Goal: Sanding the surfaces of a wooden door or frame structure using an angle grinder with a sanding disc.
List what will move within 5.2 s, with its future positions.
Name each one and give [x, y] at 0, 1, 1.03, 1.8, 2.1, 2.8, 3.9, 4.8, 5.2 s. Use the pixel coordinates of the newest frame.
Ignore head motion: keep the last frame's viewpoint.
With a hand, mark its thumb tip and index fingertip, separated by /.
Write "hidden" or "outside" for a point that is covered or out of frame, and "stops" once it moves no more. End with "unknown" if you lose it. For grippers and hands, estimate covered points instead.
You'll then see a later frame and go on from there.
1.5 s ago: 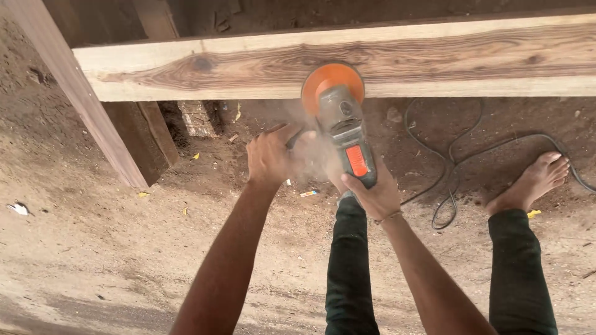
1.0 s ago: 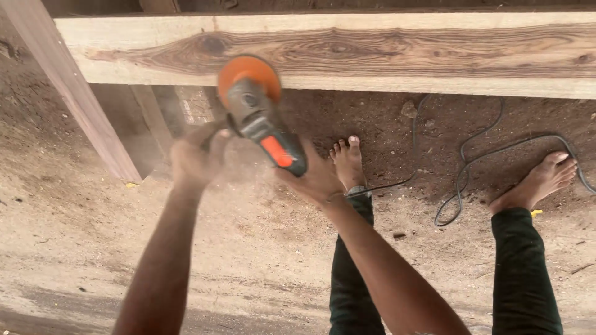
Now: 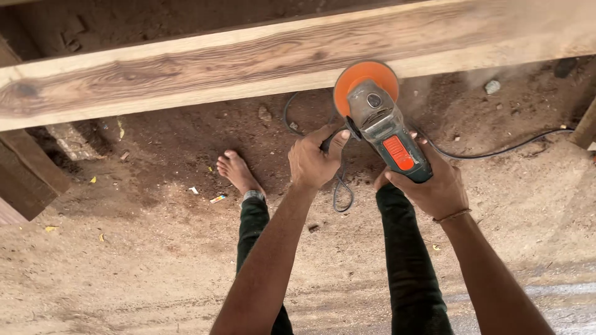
angle grinder with orange sanding disc: [382, 124] [294, 98] [280, 95] [487, 62] [561, 58] [365, 97] outside outside outside
left hand: [350, 132]/[342, 130] [272, 119]/[267, 119] [262, 117]/[259, 118] [445, 72]/[429, 74] [529, 57]/[505, 68] [333, 120]/[329, 131] outside outside outside
right hand: [390, 176]/[411, 147] [328, 145]/[344, 105] [320, 141]/[335, 99] [503, 118]/[520, 77] [551, 122]/[569, 94] [415, 133]/[412, 94] outside [591, 69]/[563, 73] outside/[574, 49]

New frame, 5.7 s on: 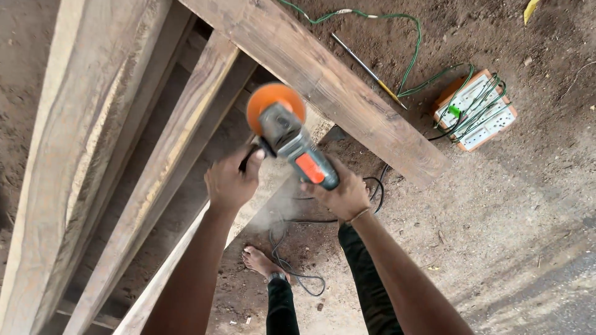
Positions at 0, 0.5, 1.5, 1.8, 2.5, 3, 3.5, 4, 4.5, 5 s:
angle grinder with orange sanding disc: [292, 140] [308, 142] [311, 145] [315, 143] [319, 152] [315, 139] [305, 133] [311, 137] [309, 164] [283, 209]
left hand: [262, 152]/[257, 146] [280, 154]/[276, 154] [282, 153]/[276, 150] [287, 148]/[282, 146] [293, 152]/[281, 155] [294, 138]/[286, 134] [278, 139]/[271, 137] [279, 146]/[276, 136] [289, 172]/[281, 167] [259, 221]/[255, 211]
right hand: [302, 191]/[324, 157] [315, 195]/[336, 164] [314, 191]/[327, 170] [310, 196]/[329, 175] [306, 196]/[313, 186] [308, 188]/[319, 174] [307, 183]/[320, 168] [317, 187]/[332, 169] [319, 207]/[333, 184] [297, 249]/[311, 224]

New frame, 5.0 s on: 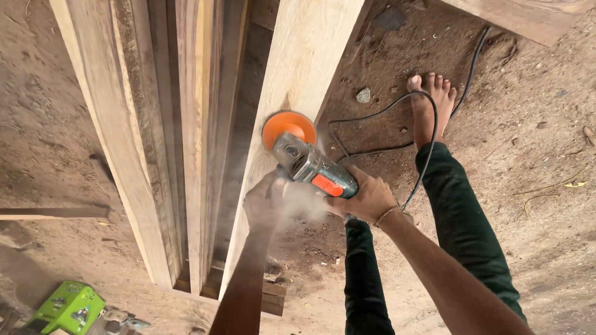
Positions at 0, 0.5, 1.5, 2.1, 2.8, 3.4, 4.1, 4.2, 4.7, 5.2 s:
angle grinder with orange sanding disc: [305, 162] [336, 33] [291, 158] [340, 170] [312, 204] [317, 149] [363, 136] [401, 96] [435, 58] outside
left hand: [281, 179]/[278, 169] [291, 58]/[290, 57] [271, 176]/[273, 170] [312, 187]/[311, 180] [294, 225]/[298, 215] [291, 168]/[293, 166] [329, 157]/[326, 151] [358, 117]/[354, 112] [398, 67]/[388, 74] [318, 10]/[309, 13]
right hand: [324, 203]/[342, 173] [343, 105]/[373, 79] [319, 199]/[334, 162] [362, 210]/[382, 175] [337, 239]/[348, 205] [341, 188]/[358, 156] [384, 186]/[405, 156] [410, 154]/[433, 127] [445, 116]/[465, 87] [380, 65]/[408, 24]

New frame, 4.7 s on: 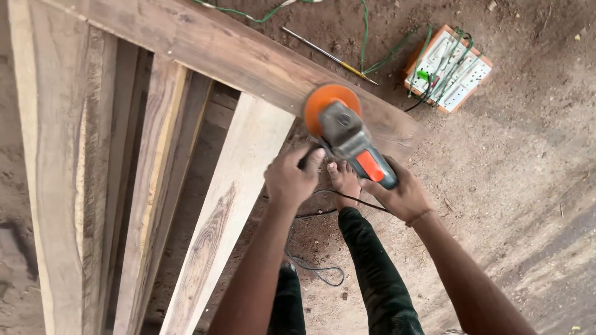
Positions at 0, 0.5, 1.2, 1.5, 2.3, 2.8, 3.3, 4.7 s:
angle grinder with orange sanding disc: [348, 140] [283, 95] [337, 89] [310, 93] [361, 117] [328, 89] [415, 116] [381, 138]
left hand: [319, 148]/[315, 150] [249, 111]/[245, 108] [297, 94]/[293, 100] [274, 102]/[271, 103] [324, 115]/[318, 119] [293, 98]/[290, 95] [391, 117]/[378, 114] [369, 129]/[360, 119]
right hand: [359, 185]/[377, 158] [300, 150]/[322, 118] [343, 152]/[369, 123] [319, 151]/[343, 120] [362, 170]/[383, 142] [347, 147]/[367, 107] [421, 170]/[438, 141] [365, 184]/[369, 172]

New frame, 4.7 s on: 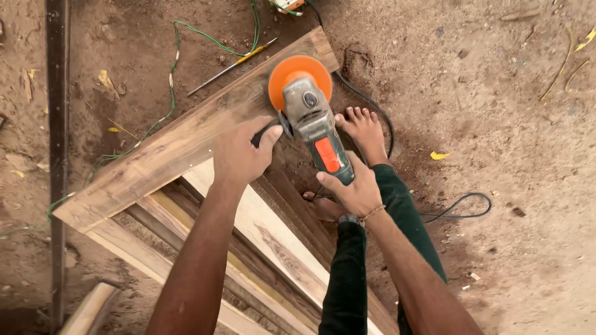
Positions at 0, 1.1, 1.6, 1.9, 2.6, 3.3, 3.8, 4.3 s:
angle grinder with orange sanding disc: [314, 122] [271, 144] [342, 116] [290, 130] [188, 146] [221, 141] [219, 136] [144, 117]
left hand: [280, 127]/[274, 119] [243, 149]/[240, 142] [309, 121]/[300, 114] [255, 136]/[248, 128] [157, 166]/[160, 162] [197, 175]/[207, 169] [206, 169]/[220, 167] [132, 150]/[155, 146]
right hand: [320, 175]/[337, 154] [283, 191]/[301, 174] [337, 174]/[348, 160] [296, 182]/[310, 170] [211, 191]/[234, 174] [256, 178]/[285, 149] [252, 166]/[274, 138] [178, 137]/[208, 107]

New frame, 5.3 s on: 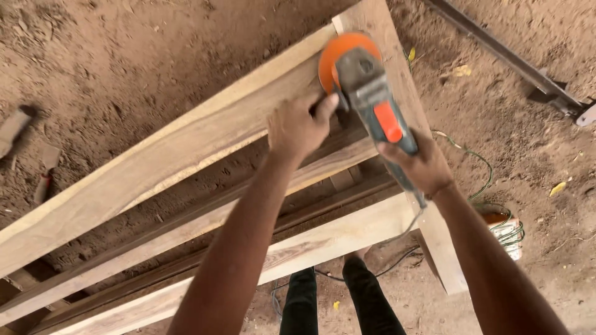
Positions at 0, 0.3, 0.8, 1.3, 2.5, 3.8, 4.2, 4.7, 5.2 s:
angle grinder with orange sanding disc: [370, 94] [382, 67] [398, 87] [404, 78] [350, 112] [416, 171] [418, 216] [384, 133] [410, 229]
left hand: [335, 96]/[325, 106] [347, 74]/[333, 84] [366, 81]/[349, 90] [369, 78]/[351, 87] [320, 113]/[304, 122] [390, 169]/[374, 168] [396, 210]/[382, 205] [354, 132]/[338, 125] [390, 222]/[376, 217]
right hand: [381, 142]/[391, 142] [392, 129]/[401, 131] [402, 139]/[406, 136] [407, 137]/[414, 131] [361, 164]/[370, 151] [414, 218]/[418, 212] [413, 256]/[415, 246] [387, 190]/[396, 171] [401, 272]/[404, 257]

